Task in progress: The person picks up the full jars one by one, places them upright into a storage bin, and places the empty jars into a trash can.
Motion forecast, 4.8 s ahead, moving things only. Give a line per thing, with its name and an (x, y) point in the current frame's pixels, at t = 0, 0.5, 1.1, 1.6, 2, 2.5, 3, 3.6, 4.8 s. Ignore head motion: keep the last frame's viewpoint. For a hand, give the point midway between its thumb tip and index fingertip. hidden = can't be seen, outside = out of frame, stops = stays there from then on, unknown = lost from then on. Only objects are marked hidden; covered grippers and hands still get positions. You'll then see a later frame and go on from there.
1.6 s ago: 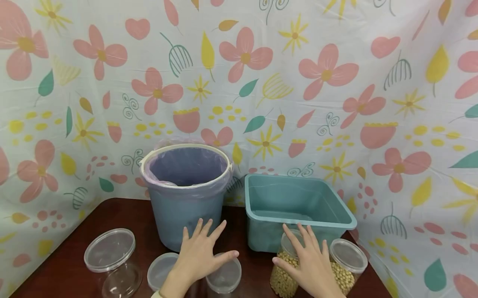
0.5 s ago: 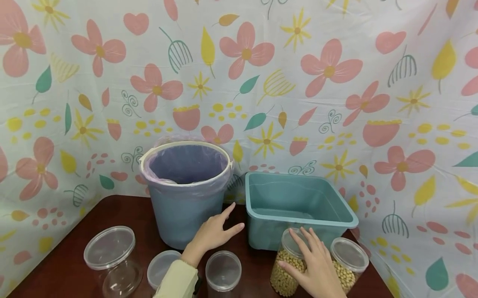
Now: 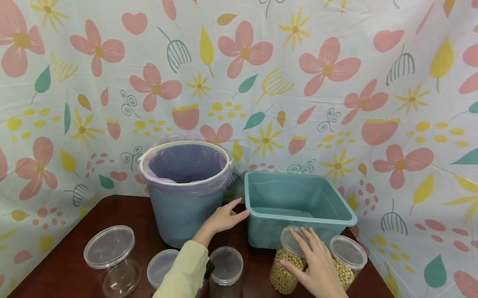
clear lidded jar of soybeans: (341, 267) (341, 267) (341, 267) (341, 267) (341, 267) (341, 267) (335, 268) (337, 270) (333, 230)
right hand: (293, 244) (293, 244) (298, 245) (308, 245) (323, 245) (341, 248) (345, 249) (354, 250) (363, 206)

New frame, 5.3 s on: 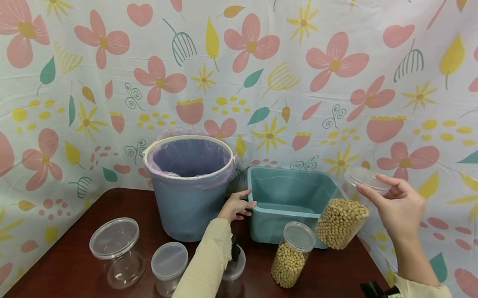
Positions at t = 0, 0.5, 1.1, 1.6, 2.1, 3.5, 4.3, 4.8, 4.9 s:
clear lidded jar of soybeans: (352, 209) (338, 192) (323, 188) (312, 185) (306, 194) (298, 211) (300, 208) stops
right hand: (376, 181) (363, 164) (343, 163) (333, 160) (320, 177) (311, 199) (308, 203) (302, 212) (302, 214)

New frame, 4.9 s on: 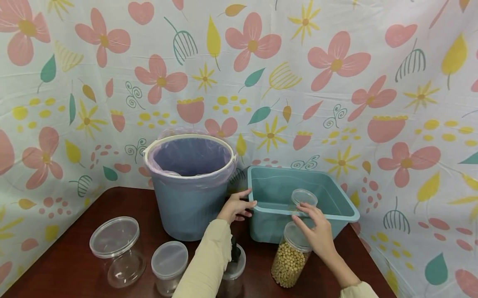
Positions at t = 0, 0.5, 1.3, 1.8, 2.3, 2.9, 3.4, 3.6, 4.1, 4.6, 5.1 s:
clear lidded jar of soybeans: (292, 255) (292, 255) (293, 254) (293, 254) (296, 249) (305, 223) (305, 198) (304, 191) (297, 178) (286, 188) (279, 198)
right hand: (303, 214) (306, 229) (305, 239) (305, 239) (311, 227) (323, 198) (326, 167) (324, 159) (318, 154) (301, 168) (288, 184)

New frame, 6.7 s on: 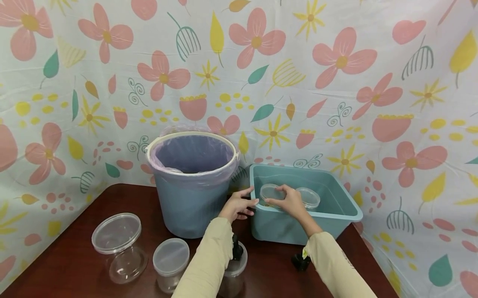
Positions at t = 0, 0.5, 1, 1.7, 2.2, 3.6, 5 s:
left hand: (264, 193) (264, 193) (264, 193) (264, 195) (262, 197) (255, 224) (215, 248)
right hand: (277, 195) (277, 191) (279, 188) (279, 188) (277, 190) (250, 174) (235, 162)

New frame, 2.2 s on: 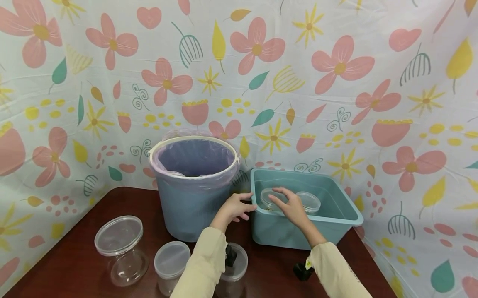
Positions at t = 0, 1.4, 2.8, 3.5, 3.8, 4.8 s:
left hand: (263, 200) (255, 227) (216, 251) (182, 239) (159, 235) (128, 233)
right hand: (278, 193) (250, 177) (235, 165) stops

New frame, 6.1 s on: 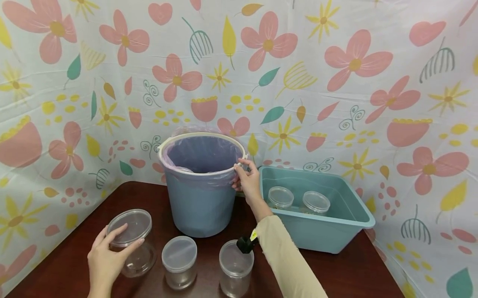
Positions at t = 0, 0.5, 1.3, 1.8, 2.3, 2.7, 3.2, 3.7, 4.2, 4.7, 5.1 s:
wide empty clear lidded jar: (133, 243) (134, 235) (124, 210) (109, 174) (126, 138) (151, 128) (182, 139) (188, 156) (189, 163) hidden hidden
left hand: (142, 231) (143, 223) (131, 200) (116, 167) (130, 133) (148, 121) (183, 135) (193, 151) (193, 158) (196, 165) (193, 166)

